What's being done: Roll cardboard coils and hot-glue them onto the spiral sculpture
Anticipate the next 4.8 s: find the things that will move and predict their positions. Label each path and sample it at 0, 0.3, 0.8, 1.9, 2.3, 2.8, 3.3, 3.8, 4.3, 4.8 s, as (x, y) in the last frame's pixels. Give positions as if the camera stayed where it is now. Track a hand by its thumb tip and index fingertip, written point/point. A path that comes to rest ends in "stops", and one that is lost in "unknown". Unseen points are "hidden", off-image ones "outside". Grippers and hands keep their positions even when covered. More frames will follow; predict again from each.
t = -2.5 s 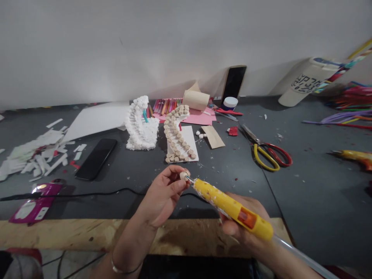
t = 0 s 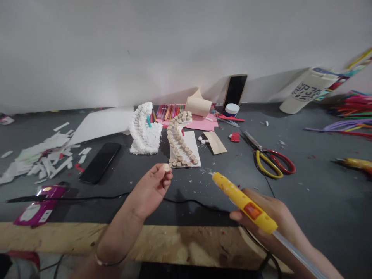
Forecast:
yellow hot glue gun: (243, 203) (233, 177) (224, 175) (220, 173) stops
small cardboard coil: (166, 167) (167, 155) hidden hidden hidden hidden hidden hidden hidden hidden
left hand: (168, 168)/(166, 169) (168, 158)/(166, 153) (170, 158)/(170, 152) (174, 157)/(173, 158) (174, 159)/(174, 161) (173, 160)/(174, 161) (172, 161)/(174, 162) (172, 162)/(174, 162) (173, 161)/(176, 162) (173, 162)/(177, 164)
right hand: (228, 210)/(247, 216) (225, 188)/(236, 184) (226, 182)/(226, 161) (201, 154)/(200, 155) stops

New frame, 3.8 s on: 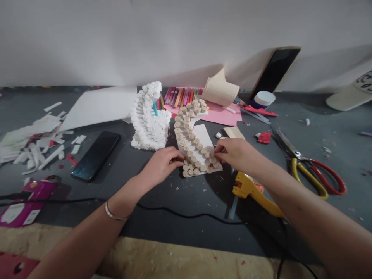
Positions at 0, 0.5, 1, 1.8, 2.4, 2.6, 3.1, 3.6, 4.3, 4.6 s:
yellow hot glue gun: (248, 188) (248, 188) (248, 188) (248, 188) (257, 190) (267, 193) (282, 208) (305, 186) (268, 178) (271, 178)
tan cardboard strip: (234, 133) (234, 133) (234, 133) (234, 133) (234, 133) (234, 133) (234, 133) (217, 191) (149, 217) (116, 230)
left hand: (181, 162)/(184, 163) (183, 162)/(187, 163) (184, 164)/(188, 165) (179, 179)/(174, 178) (113, 209)/(113, 211) (87, 216)/(91, 219) (241, 178)/(260, 164) (224, 217)/(224, 224) unknown
right hand: (220, 154)/(217, 156) (219, 154)/(217, 156) (219, 154)/(218, 156) (254, 192)/(253, 183) (259, 200)/(261, 191) (270, 205)/(272, 195) (297, 229)/(291, 215) (317, 208)/(316, 194) (283, 197)/(287, 172) outside/(219, 207)

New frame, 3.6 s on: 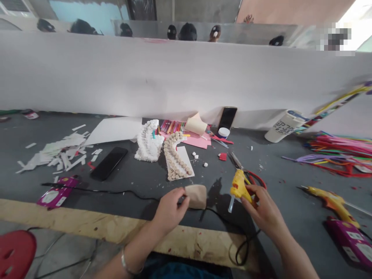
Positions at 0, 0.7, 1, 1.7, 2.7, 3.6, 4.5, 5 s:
yellow hot glue gun: (240, 187) (223, 184) (226, 183) stops
tan cardboard strip: (195, 197) (143, 212) (119, 218) (99, 189) (180, 216) (179, 212) (183, 207) (184, 210)
right hand: (242, 198)/(244, 190) (226, 192)/(230, 178) (172, 200)/(174, 173) (268, 227)/(264, 219) (188, 208)/(184, 208) (196, 214)/(190, 211) (201, 205)/(194, 206) (199, 210)/(197, 213)

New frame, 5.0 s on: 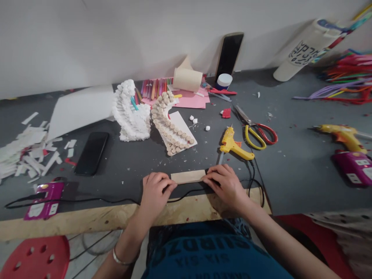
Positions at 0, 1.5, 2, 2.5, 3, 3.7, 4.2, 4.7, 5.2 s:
left hand: (174, 182)/(174, 186) (199, 196)/(201, 179) (196, 197)/(197, 180) (178, 192)/(180, 186) (183, 181)/(182, 186) (180, 181)/(180, 183) (175, 179)/(174, 181) (174, 177)/(172, 181) (175, 176)/(178, 177)
right hand: (206, 179)/(205, 181) (205, 170)/(211, 178) (203, 187)/(197, 185) (203, 183)/(197, 186) (197, 177)/(198, 182) (200, 177)/(200, 179) (205, 174)/(206, 177) (204, 173)/(209, 176) (205, 174)/(203, 176)

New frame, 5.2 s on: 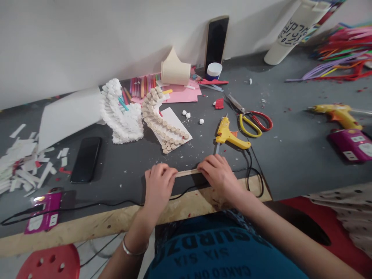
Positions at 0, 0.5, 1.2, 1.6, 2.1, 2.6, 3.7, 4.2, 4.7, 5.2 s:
tan cardboard strip: (187, 172) (187, 172) (186, 171) (186, 172) (186, 172) (192, 160) (194, 140) (198, 143) (196, 142) (191, 145)
left hand: (172, 174)/(175, 174) (179, 176)/(178, 178) (180, 174)/(178, 178) (174, 174)/(174, 177) (174, 172)/(173, 174) (177, 163)/(178, 166) (184, 149)/(189, 147) (187, 149)/(187, 147) (187, 146)/(183, 141) (186, 143)/(180, 144)
right hand: (203, 168)/(201, 171) (197, 171)/(200, 173) (195, 169)/(197, 172) (201, 169)/(201, 171) (201, 167)/(205, 169) (208, 159)/(207, 162) (205, 134)/(192, 135) (195, 146)/(194, 146) (196, 144)/(193, 146) (196, 146)/(187, 145)

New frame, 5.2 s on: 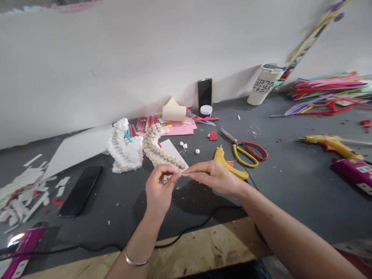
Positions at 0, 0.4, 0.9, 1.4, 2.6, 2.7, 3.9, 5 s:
tan cardboard strip: (186, 174) (184, 172) (190, 170) (196, 169) (198, 178) (199, 174) (198, 177) (198, 172)
left hand: (180, 172)/(176, 173) (179, 172)/(179, 172) (183, 174)/(181, 175) (187, 176)/(183, 175) (190, 185)/(185, 183) (188, 179)/(185, 178) (187, 180)/(184, 179) (189, 177)/(189, 175)
right hand: (191, 175)/(183, 175) (189, 173)/(180, 172) (191, 172)/(185, 172) (190, 172)/(189, 172) (189, 182)/(190, 183) (188, 177)/(190, 178) (188, 180)/(189, 182) (194, 175)/(195, 176)

